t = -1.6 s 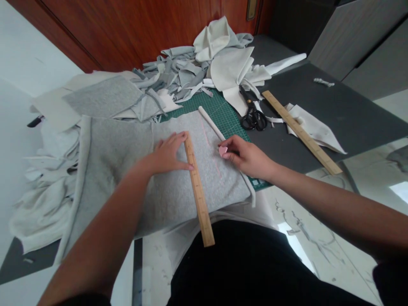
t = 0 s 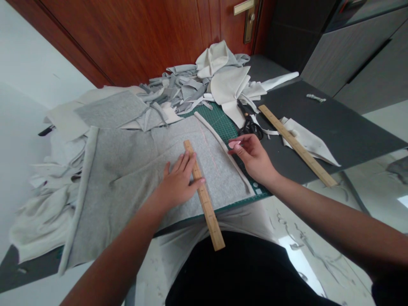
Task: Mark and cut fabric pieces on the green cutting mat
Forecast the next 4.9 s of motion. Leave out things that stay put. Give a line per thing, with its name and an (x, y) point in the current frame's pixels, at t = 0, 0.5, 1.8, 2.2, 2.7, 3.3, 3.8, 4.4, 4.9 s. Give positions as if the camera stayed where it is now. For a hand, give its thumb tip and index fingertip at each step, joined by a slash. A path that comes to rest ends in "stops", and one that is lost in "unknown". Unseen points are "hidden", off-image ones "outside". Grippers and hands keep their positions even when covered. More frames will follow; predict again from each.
short wooden ruler: (204, 196) (211, 194) (213, 195) (214, 194) (214, 192) (214, 194) stops
pink tailor's chalk: (234, 144) (231, 147) (205, 161) (211, 171) (215, 183) (221, 202) (217, 193) (212, 178) (207, 161)
grey fabric sheet with curled edges: (153, 176) (152, 177) (145, 184) stops
left hand: (200, 178)/(195, 155) (209, 178)/(201, 154) (213, 182)/(203, 156) stops
right hand: (234, 144)/(237, 142) (230, 150)/(232, 145) (207, 164)/(202, 162) (215, 174)/(210, 174) (217, 185)/(213, 186) (224, 206)/(218, 205) (221, 195)/(216, 199) (214, 181)/(210, 180) (209, 163)/(204, 162)

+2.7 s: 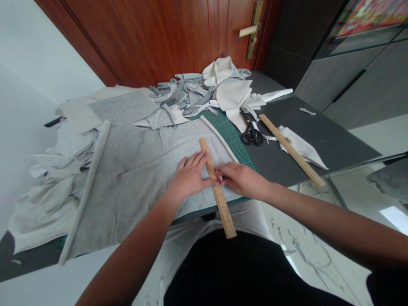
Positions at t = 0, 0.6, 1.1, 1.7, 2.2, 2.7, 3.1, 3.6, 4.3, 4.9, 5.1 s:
short wooden ruler: (217, 189) (218, 190) (218, 191) (218, 192) (218, 192) (212, 191) (190, 192) stops
pink tailor's chalk: (221, 178) (226, 195) (222, 187) (217, 174) (212, 159) (259, 121) (288, 130) (294, 130) stops
black scissors: (250, 131) (250, 131) (250, 131) (250, 131) (250, 131) (250, 131) (250, 131) (250, 131) (250, 131) (248, 123) (263, 124)
right hand: (222, 180)/(218, 181) (228, 198)/(223, 198) (226, 189)/(222, 192) (219, 178)/(216, 176) (214, 161)/(210, 160) (256, 126)/(258, 120) (285, 129)/(291, 131) (274, 157)/(277, 156) (288, 154)/(293, 149) (245, 134)/(249, 134) (259, 124)/(260, 123)

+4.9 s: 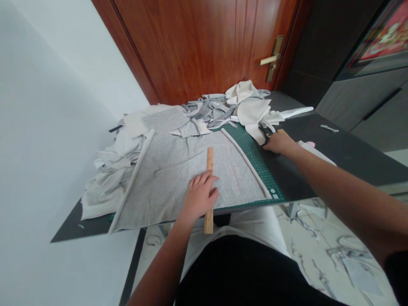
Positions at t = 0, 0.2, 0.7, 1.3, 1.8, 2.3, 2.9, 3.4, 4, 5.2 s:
short wooden ruler: (209, 190) (210, 188) (218, 183) (221, 179) stops
black scissors: (266, 135) (280, 136) (300, 195) (296, 239) (295, 256) (293, 255) (283, 246) (278, 245) (273, 244) (268, 242)
left hand: (215, 190)/(218, 180) (215, 189)/(218, 180) (223, 181)/(225, 174) (229, 198)/(227, 196) (238, 201)/(235, 199) (237, 198)/(236, 200) (240, 205)/(239, 202) (241, 203)/(240, 203) stops
right hand: (262, 145)/(267, 145) (276, 136)/(277, 136) (314, 206)/(308, 200) (316, 265)/(289, 230) (314, 280)/(289, 245) (315, 280)/(287, 249) (289, 262)/(277, 242) (283, 257)/(271, 244) (278, 255)/(268, 241) (271, 255)/(263, 239)

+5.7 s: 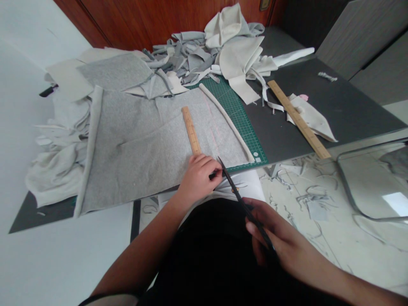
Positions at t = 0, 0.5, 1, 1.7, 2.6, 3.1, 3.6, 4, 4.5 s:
black scissors: (244, 207) (243, 203) (243, 203) (240, 198) (234, 193) (232, 188) (230, 184) (229, 180) (228, 179)
right hand: (245, 221)/(240, 204) (245, 218)/(241, 202) (243, 216)/(239, 200) (241, 211)/(236, 196) (236, 206)/(233, 191) (232, 199)/(230, 187) (230, 199)/(230, 186) (229, 190)/(228, 181) (227, 190)/(228, 179)

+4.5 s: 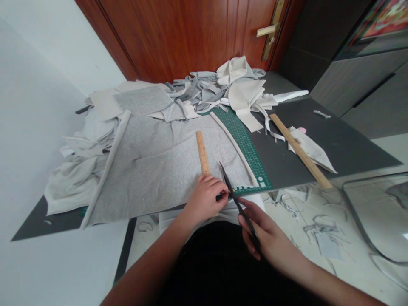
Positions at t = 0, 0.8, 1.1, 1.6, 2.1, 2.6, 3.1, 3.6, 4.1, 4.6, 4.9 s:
black scissors: (237, 201) (235, 197) (234, 192) (232, 191) (231, 186) (230, 183) (229, 179) (228, 177) (227, 173) (225, 171) (223, 169)
right hand: (237, 213)/(235, 201) (234, 206)/(236, 195) (235, 200)/(241, 197) (230, 198)/(243, 199) (230, 190)/(242, 190) (229, 190)/(242, 190) (229, 181)/(240, 182) (227, 181)/(240, 180) (223, 178)/(238, 175) (223, 175)/(238, 175) (223, 171)/(236, 172)

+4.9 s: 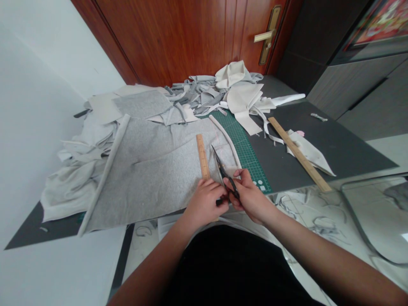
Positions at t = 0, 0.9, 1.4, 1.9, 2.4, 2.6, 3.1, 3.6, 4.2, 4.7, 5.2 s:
black scissors: (224, 173) (223, 169) (222, 167) (220, 161) (221, 162) (221, 162) (220, 159) (219, 157) (218, 154) (216, 150) (216, 148)
left hand: (225, 200)/(224, 201) (225, 200)/(224, 202) (224, 200)/(224, 202) (224, 200)/(225, 202) (219, 186)/(222, 178) (215, 179)/(216, 163) stops
right hand: (224, 176)/(236, 176) (224, 170)/(236, 170) (223, 171)/(235, 169) (219, 164)/(232, 162) (220, 164)/(232, 163) (218, 164)/(232, 164) (216, 159)/(229, 159) (216, 156)/(229, 155) (215, 155)/(228, 154) (211, 148)/(224, 148) (213, 145)/(224, 145)

